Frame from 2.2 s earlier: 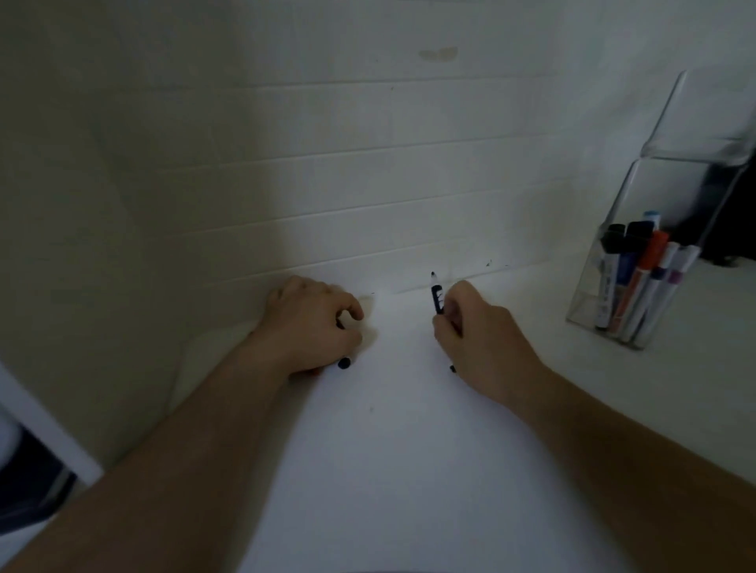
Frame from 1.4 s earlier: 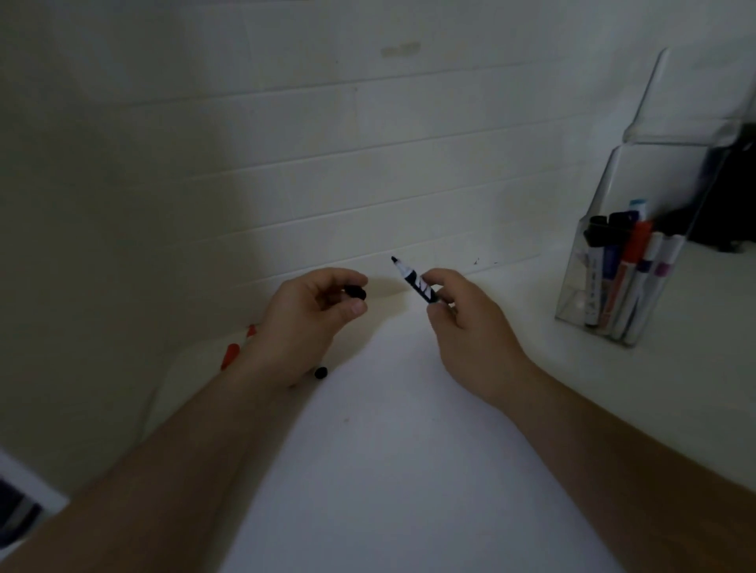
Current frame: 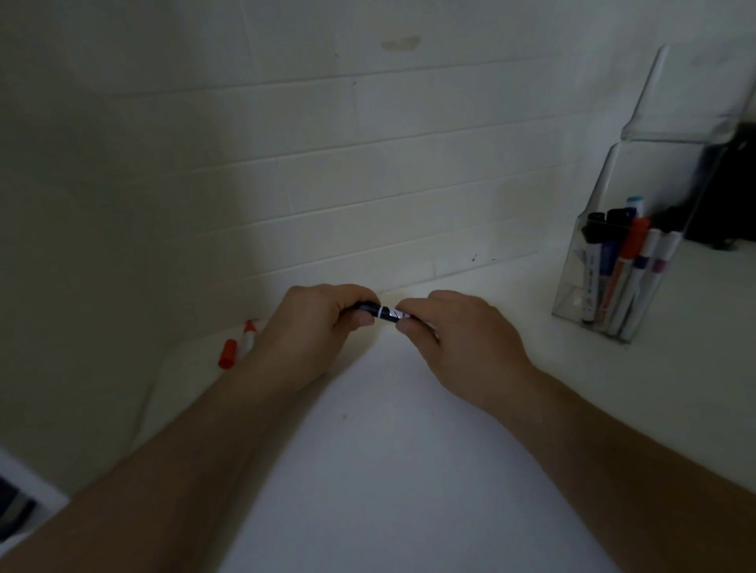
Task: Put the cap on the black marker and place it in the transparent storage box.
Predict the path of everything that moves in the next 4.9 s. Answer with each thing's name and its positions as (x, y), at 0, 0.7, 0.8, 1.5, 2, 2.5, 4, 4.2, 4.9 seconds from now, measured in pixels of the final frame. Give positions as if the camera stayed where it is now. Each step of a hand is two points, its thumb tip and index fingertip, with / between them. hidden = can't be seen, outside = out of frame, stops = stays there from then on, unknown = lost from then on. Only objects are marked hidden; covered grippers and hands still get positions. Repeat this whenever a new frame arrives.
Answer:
black-and-white marker: (399, 315) (429, 309) (420, 291) (661, 220) hidden hidden hidden hidden hidden
black marker cap: (367, 307) (398, 289) (402, 280) (670, 177) hidden hidden hidden hidden hidden
white marker with black tip: (287, 358) (287, 358) (287, 358) (287, 358) (287, 358) (287, 358) (432, 288) (427, 290) (423, 311)
black marker cap: (282, 351) (282, 351) (282, 351) (282, 351) (282, 351) (282, 351) (362, 290) (357, 296) (358, 299)
left hand: (367, 312)/(378, 302) (385, 290)/(400, 267) (386, 284)/(401, 260) (464, 385)/(495, 359) (452, 372)/(483, 352) (243, 276)/(263, 252) (370, 306)/(373, 283) (344, 312)/(372, 288) (361, 312)/(373, 285)
right hand: (402, 316)/(404, 319) (407, 301)/(400, 298) (417, 289)/(413, 297) (663, 192)/(664, 155) (631, 239)/(656, 174) (313, 366)/(302, 357) (440, 304)/(415, 285) (436, 306)/(416, 288) (413, 311)/(406, 313)

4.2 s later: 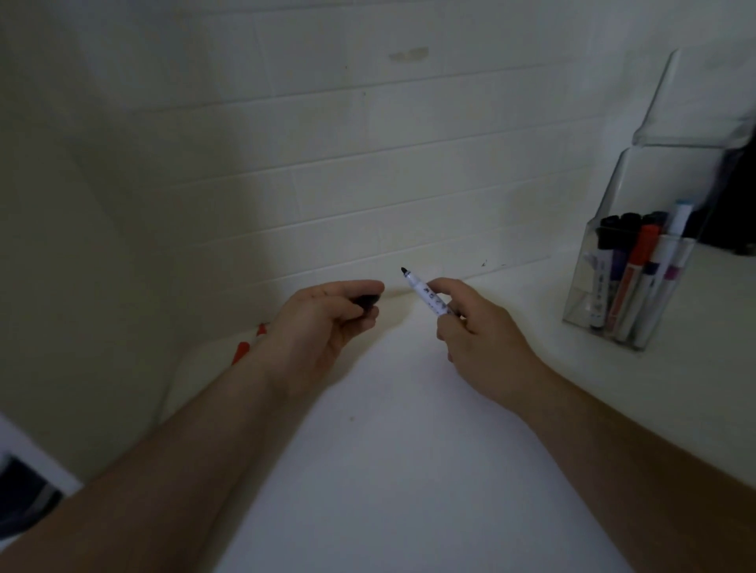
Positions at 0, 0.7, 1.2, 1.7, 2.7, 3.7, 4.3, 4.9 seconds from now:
white marker with black tip: (430, 297) (424, 317) (422, 329) (431, 331) (693, 119) hidden hidden hidden
black marker cap: (365, 301) (366, 304) (381, 320) (398, 325) outside hidden hidden hidden
black marker with red end: (288, 350) (288, 350) (288, 350) (288, 350) (288, 350) (288, 350) (332, 337) (412, 340)
left hand: (353, 316)/(380, 293) (369, 317)/(381, 290) (381, 325)/(389, 316) (384, 329)/(391, 329) (451, 378)/(489, 331) (237, 280)/(263, 237) (268, 308)/(286, 305) (281, 374)/(309, 347)
right hand: (444, 311)/(423, 293) (420, 317)/(413, 318) (405, 329)/(418, 335) (411, 323)/(428, 341) (734, 79)/(747, 49) (361, 333)/(346, 308) (334, 344)/(318, 320) (408, 352)/(422, 353)

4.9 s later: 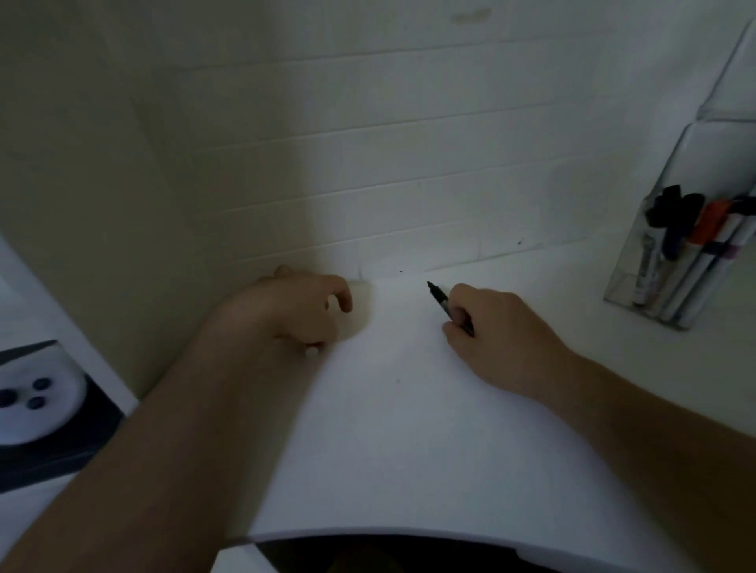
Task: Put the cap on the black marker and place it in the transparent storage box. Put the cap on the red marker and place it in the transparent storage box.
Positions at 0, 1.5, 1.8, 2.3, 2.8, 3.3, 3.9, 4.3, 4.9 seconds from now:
black marker with red end: (455, 311) (479, 306) (477, 314) (497, 289) (740, 120) hidden hidden hidden hidden
red marker cap with clip: hidden (439, 298) (441, 306) (469, 273) outside (695, 186) hidden hidden hidden
white marker with red tip: (311, 348) (311, 348) (311, 348) (311, 348) (311, 348) (311, 348) (311, 348) (301, 349) (487, 310)
left hand: (325, 338)/(351, 314) (438, 300)/(451, 300) (442, 303)/(441, 314) (440, 314)/(460, 249) (487, 352)/(545, 310) (488, 363)/(555, 340) (431, 298)/(475, 289) (258, 243)/(290, 200) (297, 323)/(317, 301)
right hand: (449, 323)/(465, 324) (458, 301)/(462, 314) (451, 310)/(464, 324) (489, 284)/(469, 274) outside (707, 180)/(695, 170) (550, 243)/(521, 232) (294, 355)/(282, 334) (477, 321)/(512, 334)

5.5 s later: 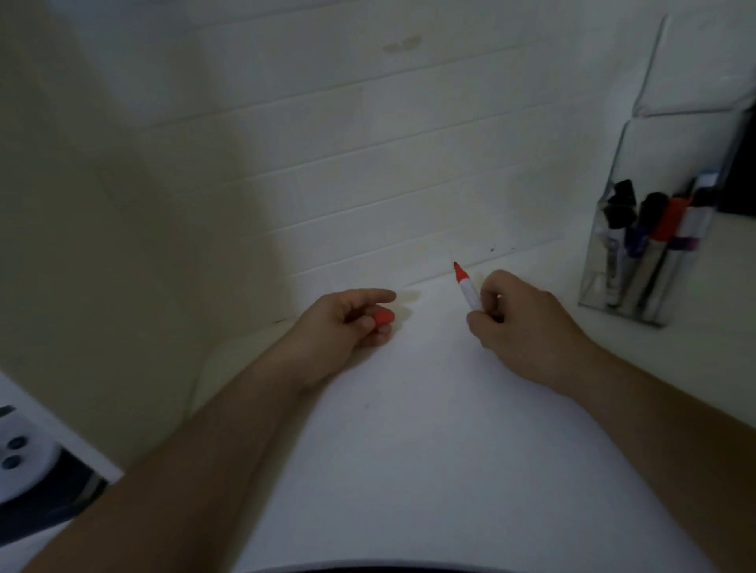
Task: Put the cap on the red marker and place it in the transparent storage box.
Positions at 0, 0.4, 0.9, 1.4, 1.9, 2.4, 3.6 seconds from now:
white marker with red tip: (472, 297) (467, 297) (450, 294) (443, 307) (453, 319) (449, 324) hidden
red marker cap: (382, 317) (387, 307) (383, 291) (389, 299) (419, 316) (428, 319) (657, 191)
left hand: (368, 320)/(388, 302) (384, 319)/(394, 305) (375, 298)/(386, 288) (375, 305)/(398, 298) (412, 317)/(423, 316) (433, 323)/(432, 318) (579, 337)/(567, 338)
right hand: (473, 313)/(494, 315) (467, 313)/(482, 299) (450, 304)/(439, 291) (447, 311)/(429, 298) (441, 320)/(438, 316) (444, 322)/(430, 307) (684, 185)/(658, 190)

